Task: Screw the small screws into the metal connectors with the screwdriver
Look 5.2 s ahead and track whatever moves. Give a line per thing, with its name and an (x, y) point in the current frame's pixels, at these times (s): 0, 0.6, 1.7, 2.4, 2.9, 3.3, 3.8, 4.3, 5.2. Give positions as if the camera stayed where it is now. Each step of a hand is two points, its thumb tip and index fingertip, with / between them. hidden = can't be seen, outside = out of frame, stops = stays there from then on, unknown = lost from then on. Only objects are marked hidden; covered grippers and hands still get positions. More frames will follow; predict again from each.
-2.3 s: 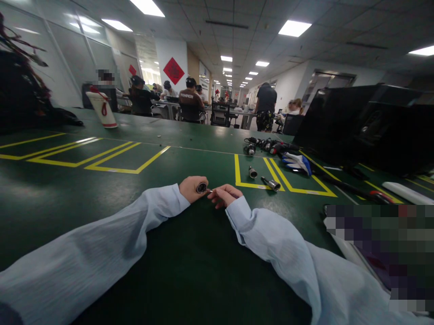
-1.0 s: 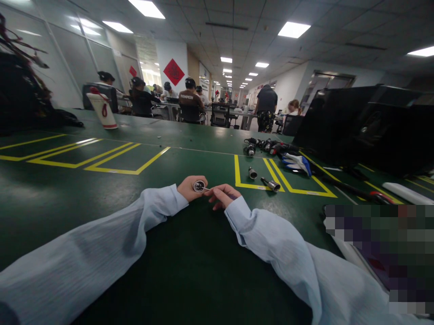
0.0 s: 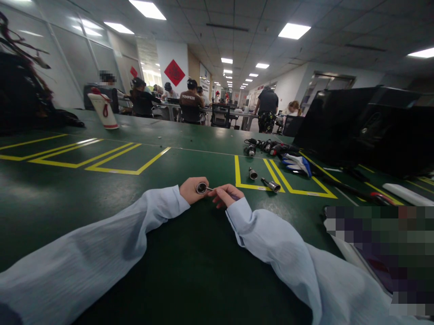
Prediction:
round metal connector: (201, 188) (204, 193) (205, 194) (203, 192) (203, 190) (202, 196) (191, 199) (191, 197) (190, 193)
small purple-handled screwdriver: (224, 192) (227, 198) (225, 194) (225, 195) (228, 197) (232, 196) (234, 194) (238, 193) (229, 201)
left hand: (211, 195)/(206, 192) (211, 197)/(209, 195) (211, 196)/(208, 195) (211, 197)/(209, 195) (213, 196)/(207, 193) (215, 202)/(205, 200) (215, 227)/(206, 225) (209, 209)/(201, 213) (212, 220)/(206, 217)
right hand: (217, 189)/(215, 193) (217, 192)/(214, 198) (219, 190)/(219, 195) (218, 191)/(217, 196) (217, 192)/(217, 198) (232, 180)/(235, 196) (231, 180)/(232, 193) (222, 183)/(224, 191) (212, 193)/(220, 210)

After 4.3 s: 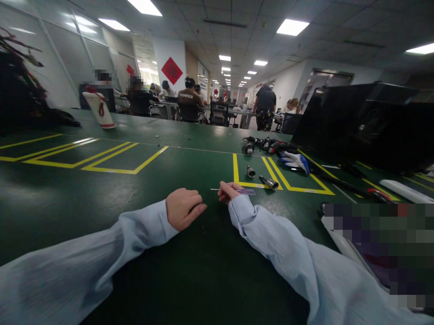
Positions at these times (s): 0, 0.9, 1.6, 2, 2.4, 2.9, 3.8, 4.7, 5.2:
round metal connector: (187, 196) (187, 192) (185, 177) (194, 188) (195, 193) (195, 192) (200, 200) stops
small purple-handled screwdriver: (235, 190) (226, 199) (223, 202) (221, 205) (222, 204) (226, 200) (231, 205) (226, 195) (225, 198)
left hand: (206, 207)/(198, 211) (209, 218)/(203, 215) (197, 183)/(192, 176) (201, 193)/(202, 185) (198, 194)/(205, 189) (205, 202)/(205, 189) (206, 212)/(209, 196) (209, 210)/(211, 194) (207, 211)/(211, 198)
right hand: (219, 181)/(221, 189) (208, 191)/(217, 208) (207, 192)/(209, 217) (201, 196)/(206, 221) (203, 195)/(206, 219) (213, 185)/(210, 208) (213, 189)/(213, 201) (209, 189)/(213, 198) (206, 193)/(210, 204)

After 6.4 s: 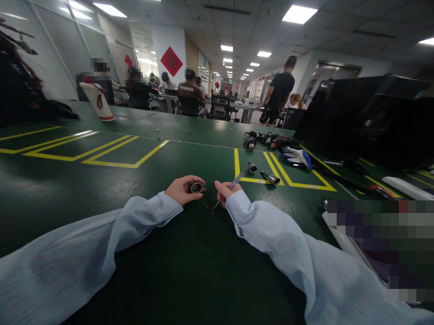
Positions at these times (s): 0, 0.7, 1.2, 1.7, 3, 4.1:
small purple-handled screwdriver: (229, 190) (223, 190) (226, 191) (220, 194) stops
right hand: (213, 182)/(218, 198) (207, 184)/(215, 201) (212, 183)/(211, 189) (206, 190)/(202, 189) (205, 193)/(200, 194) (205, 192)/(200, 194)

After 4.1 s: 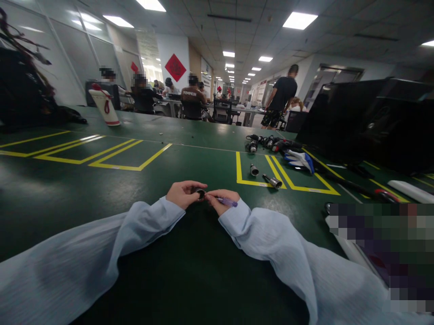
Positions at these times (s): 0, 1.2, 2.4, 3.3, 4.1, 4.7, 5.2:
round metal connector: (200, 194) (200, 192) (200, 192) (200, 190) (200, 191) (200, 193) (191, 186)
small purple-handled screwdriver: (220, 200) (222, 197) (222, 199) (224, 198) (222, 200) (221, 201) (228, 193)
left hand: (202, 195)/(207, 187) (200, 197)/(207, 185) (201, 199)/(207, 187) (203, 196)/(206, 182) (203, 195)/(206, 184) (204, 193)/(206, 185) (196, 187)/(197, 181)
right hand: (207, 196)/(203, 197) (208, 195)/(204, 195) (207, 197)/(203, 197) (209, 193)/(205, 194) (206, 196)/(202, 195) (207, 197)/(201, 197) (213, 187)/(215, 205)

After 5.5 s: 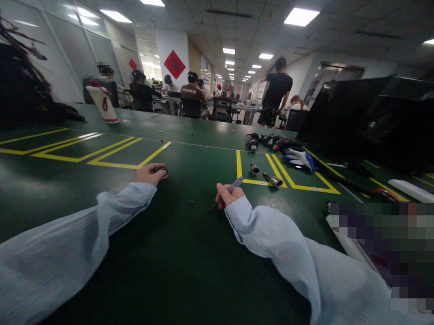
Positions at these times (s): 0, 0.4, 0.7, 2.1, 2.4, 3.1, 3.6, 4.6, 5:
round metal connector: (164, 172) (167, 174) (194, 188) (197, 187) (199, 188) stops
small purple-handled screwdriver: (229, 190) (227, 190) (226, 190) (229, 193) (224, 198) (220, 199) (217, 203) (224, 196) (221, 198)
left hand: (168, 172)/(167, 167) (170, 174)/(172, 168) (197, 189)/(200, 181) (200, 192)/(199, 182) (202, 192)/(201, 181) (204, 191)/(202, 183) (205, 194)/(204, 184) stops
right hand: (217, 183)/(217, 200) (216, 184)/(216, 200) (215, 183)/(215, 199) (215, 185)/(212, 192) (209, 191)/(206, 193) (205, 193)/(202, 195) (203, 197)/(200, 200) (207, 191)/(205, 193) (205, 194)/(202, 196)

